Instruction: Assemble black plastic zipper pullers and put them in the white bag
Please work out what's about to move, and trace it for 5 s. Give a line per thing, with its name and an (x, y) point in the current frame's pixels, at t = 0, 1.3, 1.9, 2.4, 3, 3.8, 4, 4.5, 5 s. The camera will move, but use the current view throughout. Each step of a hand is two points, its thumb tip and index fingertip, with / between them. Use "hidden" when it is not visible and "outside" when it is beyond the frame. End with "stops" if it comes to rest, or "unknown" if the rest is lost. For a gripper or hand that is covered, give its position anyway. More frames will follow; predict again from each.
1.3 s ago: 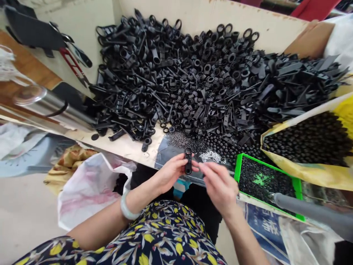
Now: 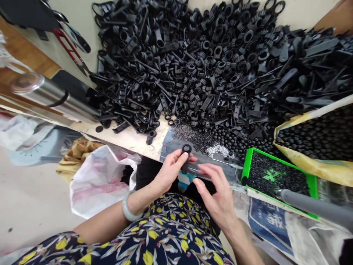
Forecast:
black plastic zipper puller with ring end: (185, 158) (181, 163) (182, 163) (184, 162) (184, 169) (186, 162) (186, 162) (188, 157) (187, 159)
left hand: (192, 154)/(195, 157) (186, 162)/(190, 160) (187, 170)/(190, 168) (188, 168)/(193, 167) (185, 179)/(186, 179) (186, 161)/(195, 160) (186, 162)/(195, 159) (192, 167)/(198, 158) (189, 167)/(191, 164)
right hand: (196, 179)/(195, 165) (182, 175)/(180, 166) (185, 162)/(183, 153) (183, 165)/(182, 153) (180, 173)/(177, 161) (183, 164)/(181, 151) (185, 163)/(181, 152) (184, 158)/(181, 150) (183, 165)/(180, 151)

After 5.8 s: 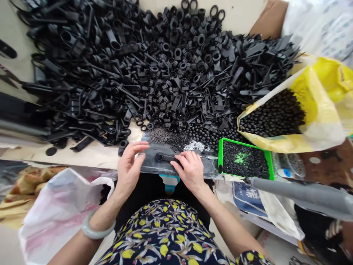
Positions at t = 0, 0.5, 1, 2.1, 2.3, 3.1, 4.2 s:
black plastic zipper puller with ring end: (166, 158) (171, 159) (177, 160) (176, 160) (175, 160) (175, 162) (171, 163)
left hand: (147, 155)/(151, 150) (207, 148)/(207, 150) (185, 145)/(188, 143) (181, 161)/(181, 159) (180, 161)/(180, 158) (180, 162)/(180, 160) (178, 161)/(179, 162)
right hand: (172, 162)/(174, 158) (208, 167)/(205, 164) (198, 158)/(196, 157) (191, 155)/(190, 155) (187, 158)/(187, 158) (185, 157)/(186, 159) (178, 159)/(180, 161)

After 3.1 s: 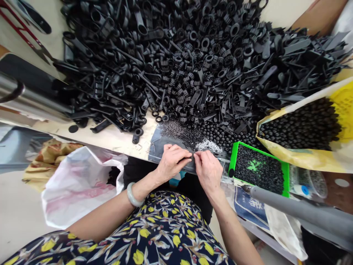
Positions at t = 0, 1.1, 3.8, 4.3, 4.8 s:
grey electric screwdriver: (303, 213) (303, 213) (246, 174) (273, 200) (273, 200)
left hand: (190, 158)/(191, 157) (189, 158)/(190, 158) (193, 159)/(189, 157) (105, 176)/(108, 172) (137, 128)/(147, 124)
right hand: (197, 155)/(196, 156) (190, 155)/(190, 158) (203, 160)/(215, 154) unknown

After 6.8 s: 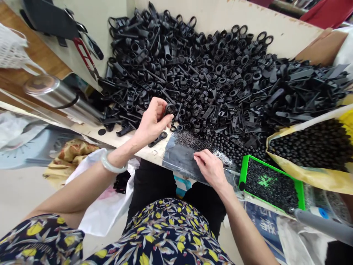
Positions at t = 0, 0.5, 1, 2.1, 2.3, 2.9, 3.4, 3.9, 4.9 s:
black plastic zipper puller with ring end: (168, 111) (174, 160) (174, 160) (177, 175) (177, 175) (172, 165) (176, 167) (168, 152) (178, 157)
left hand: (175, 120)/(168, 111) (182, 163)/(181, 149) (182, 163)/(181, 152) (189, 175)/(185, 174) (188, 176)/(186, 174) (182, 164)/(179, 162) (188, 165)/(185, 164) (177, 156)/(175, 154) (192, 155)/(184, 159)
right hand: (197, 156)/(194, 156) (195, 152)/(196, 154) (190, 154)/(190, 151) (187, 167)/(181, 164) (186, 167)/(181, 163) (199, 162)/(193, 156) (184, 162)/(180, 155) (201, 160)/(199, 154) (195, 156)/(192, 157)

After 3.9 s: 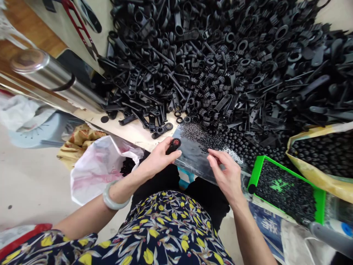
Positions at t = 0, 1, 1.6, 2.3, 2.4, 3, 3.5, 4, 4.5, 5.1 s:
black plastic zipper puller with ring end: (173, 146) (183, 153) (182, 156) (184, 159) (184, 159) (184, 162) (183, 164) (184, 167) (185, 166) (187, 164)
left hand: (183, 152)/(180, 149) (200, 153)/(190, 156) (198, 154)/(191, 158) (199, 153)/(187, 162) (199, 154)/(188, 164) (198, 154)/(195, 163) (189, 167)/(187, 151) (191, 168)/(191, 164) (189, 171)/(189, 164) (192, 171)/(194, 161)
right hand: (208, 158)/(206, 151) (203, 153)/(199, 154) (199, 157)/(195, 154) (199, 159)/(197, 153) (199, 160)/(197, 153) (199, 159)/(198, 155) (193, 167)/(191, 164) stops

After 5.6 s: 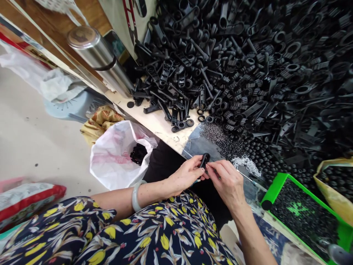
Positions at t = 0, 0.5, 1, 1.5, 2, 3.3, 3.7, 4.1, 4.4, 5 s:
black plastic zipper puller with ring end: (204, 163) (203, 162) (203, 162) (203, 162) (202, 162) (221, 159) (214, 155) (219, 162) (219, 163) (217, 164)
small flat black plastic tab: hidden hidden hidden hidden hidden (237, 165) (220, 170) hidden hidden hidden
left hand: (206, 172)/(210, 161) (206, 171)/(211, 160) (206, 170)/(210, 158) (207, 170)/(209, 158) (206, 169)/(207, 156) (231, 160)/(222, 151) (228, 162)/(218, 150) (229, 163)/(225, 159) (227, 162)/(224, 160) (225, 166)/(224, 159)
right hand: (209, 167)/(207, 167) (209, 164)/(208, 168) (209, 161)/(211, 166) (208, 164)/(210, 168) (205, 164)/(210, 166) (245, 175)/(249, 167) (226, 183)/(224, 174) (219, 182)/(222, 174) (217, 184)/(222, 177) (209, 174)/(212, 170)

